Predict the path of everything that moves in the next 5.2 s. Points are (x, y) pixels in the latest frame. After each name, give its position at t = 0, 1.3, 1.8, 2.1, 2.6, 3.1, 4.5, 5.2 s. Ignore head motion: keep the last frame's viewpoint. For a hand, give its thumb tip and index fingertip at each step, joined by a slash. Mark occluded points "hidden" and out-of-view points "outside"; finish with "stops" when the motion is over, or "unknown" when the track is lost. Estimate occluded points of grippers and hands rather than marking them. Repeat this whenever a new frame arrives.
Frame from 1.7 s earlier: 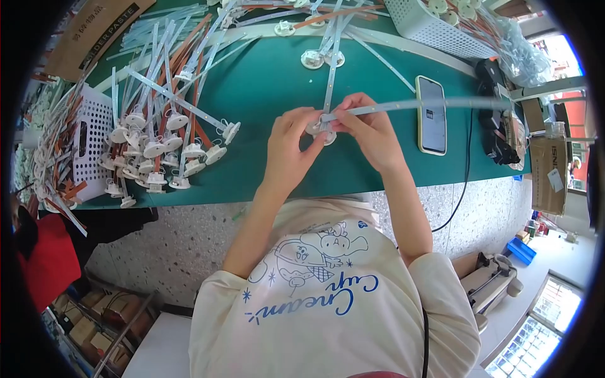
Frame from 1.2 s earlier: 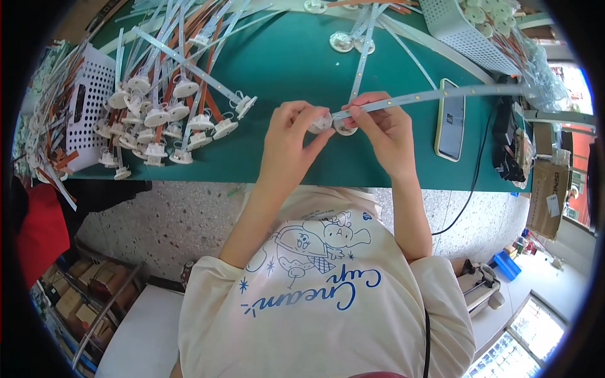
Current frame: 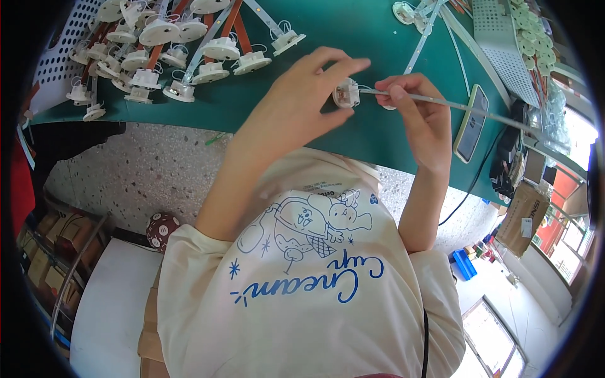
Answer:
LED strip with round white base: (444, 103) (450, 102) (458, 104) (467, 98) (459, 91) (460, 94) (418, 57) (408, 54)
left hand: (350, 98)/(356, 62) (352, 99)/(354, 74) (356, 99)/(361, 67) (363, 154)/(389, 132) (392, 236)/(419, 238) (406, 262)/(423, 267) (417, 244)/(439, 255) (414, 191)/(435, 204)
right hand: (389, 91)/(383, 82) (375, 87)/(382, 82) (375, 85)/(381, 83) (380, 84)/(386, 82) (378, 81)/(383, 80) (368, 84)/(374, 83) (359, 72)/(364, 71) (349, 78)/(360, 73)

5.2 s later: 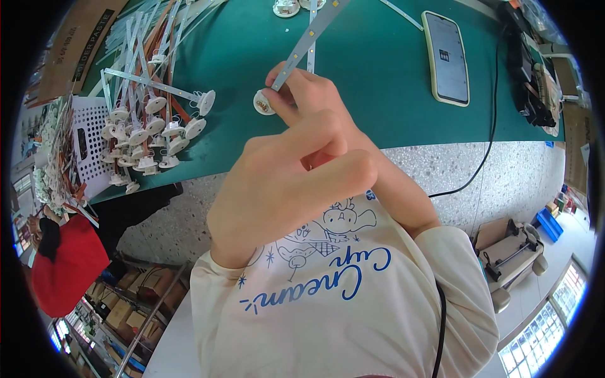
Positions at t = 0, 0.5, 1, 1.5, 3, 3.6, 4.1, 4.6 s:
LED strip with round white base: (307, 40) (311, 42) (290, 37) (149, 107) (140, 83) (139, 81) (99, 152) hidden
LED strip with round white base: (312, 55) (312, 55) (312, 55) (312, 55) (312, 55) (312, 55) (312, 55) (325, 15)
left hand: (345, 171)/(337, 180) (343, 174)/(344, 183) (291, 94)/(281, 68) (207, 95)/(211, 82) (195, 93)/(198, 85) (229, 91)/(223, 89) (166, 101)/(151, 93) (169, 83)/(128, 72)
right hand: (268, 97)/(277, 86) (268, 97)/(277, 86) (316, 121)/(312, 88) (457, 95)/(469, 75) (461, 95)/(464, 87) (466, 92)/(469, 83) (410, 74)/(407, 53) (302, 84)/(308, 71)

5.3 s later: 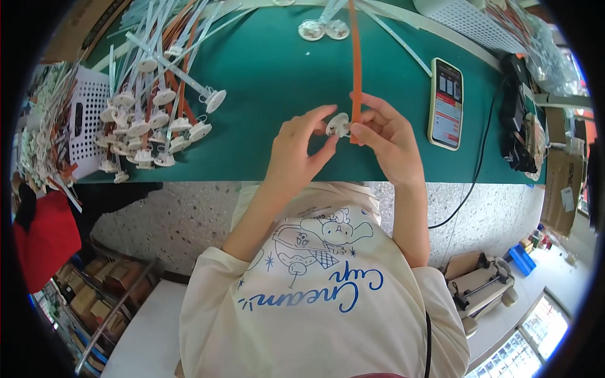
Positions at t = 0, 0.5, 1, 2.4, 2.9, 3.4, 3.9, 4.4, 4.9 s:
LED strip with round white base: (357, 66) (397, 122) (402, 109) (415, 113) (427, 114) (412, 102) (415, 117) (425, 121) (396, 92)
left hand: (335, 141)/(336, 115) (328, 156)/(320, 139) (321, 150)/(319, 121) (331, 140)/(322, 110) (332, 141)/(320, 109) (326, 138)/(318, 117) (331, 141)/(322, 119) (325, 134)/(313, 111) (315, 138)/(302, 107)
right hand: (352, 130)/(354, 95) (349, 140)/(349, 130) (351, 126)/(352, 118) (336, 122)/(344, 121) (347, 124)/(353, 118) (337, 122)/(340, 114) (335, 128)/(339, 126) (341, 119)/(341, 117) (330, 109)/(328, 105)

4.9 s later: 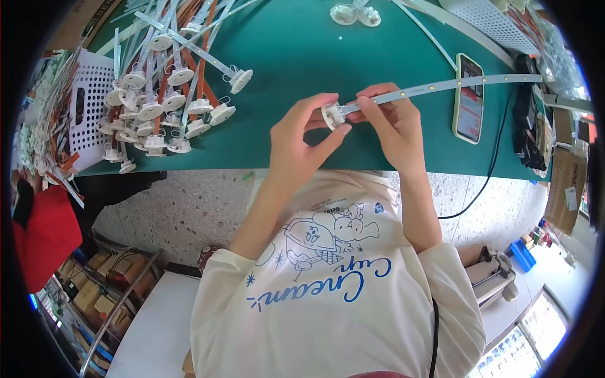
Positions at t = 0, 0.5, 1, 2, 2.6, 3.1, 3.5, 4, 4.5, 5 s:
LED strip with round white base: (430, 88) (435, 96) (439, 105) (436, 95) (437, 88) (429, 92) (427, 93) (435, 100) (446, 125) (457, 128)
left hand: (345, 128)/(333, 97) (341, 139)/(332, 103) (342, 139)/(329, 100) (347, 143)/(331, 109) (352, 143)/(337, 111) (353, 143)/(335, 112) (349, 139)/(336, 115) (355, 139)/(340, 116) (355, 139)/(342, 113) (358, 138)/(345, 113)
right hand: (363, 100)/(359, 95) (362, 111)/(363, 104) (362, 116)/(359, 108) (364, 112)/(361, 102) (374, 104)/(377, 91) (370, 109)/(373, 101) (356, 117)/(365, 109) (361, 122)/(368, 112) (359, 125)/(364, 121) (361, 122)/(367, 119)

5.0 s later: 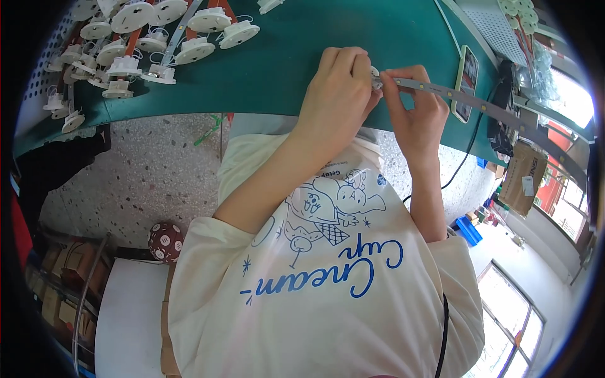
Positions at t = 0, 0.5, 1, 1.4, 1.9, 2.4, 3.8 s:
LED strip with round white base: (477, 104) (474, 94) outside outside hidden hidden hidden
LED strip with round white base: hidden hidden outside outside (463, 29) (479, 87) (470, 94)
left hand: (370, 93)/(366, 64) (362, 92)/(369, 52) (322, 54)/(322, 36) outside (366, 74)/(373, 31) (373, 87)/(375, 62) (379, 100)/(379, 76)
right hand: (384, 77)/(390, 75) (377, 75)/(384, 74) (370, 33)/(362, 2) outside (412, 56)/(422, 42) (414, 70)/(405, 63) (417, 88)/(422, 86)

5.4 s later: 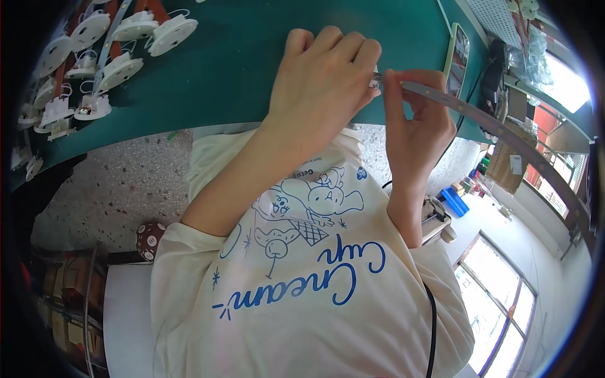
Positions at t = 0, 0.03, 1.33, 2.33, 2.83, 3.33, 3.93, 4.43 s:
LED strip with round white base: (477, 115) (481, 117) (475, 99) hidden outside outside outside outside
left hand: (365, 87)/(363, 61) (363, 87)/(365, 61) (410, 207)/(440, 194) (298, 58)/(294, 25) (326, 43)/(333, 8) (316, 40)/(325, 2) (294, 16)/(289, 2) (283, 15)/(275, 5)
right hand: (389, 76)/(398, 80) (389, 76)/(397, 79) (379, 73)/(393, 70) (334, 32)/(348, 15) (367, 17)/(372, 11) (350, 15)/(358, 8) (477, 66)/(474, 55) (454, 71)/(445, 61)

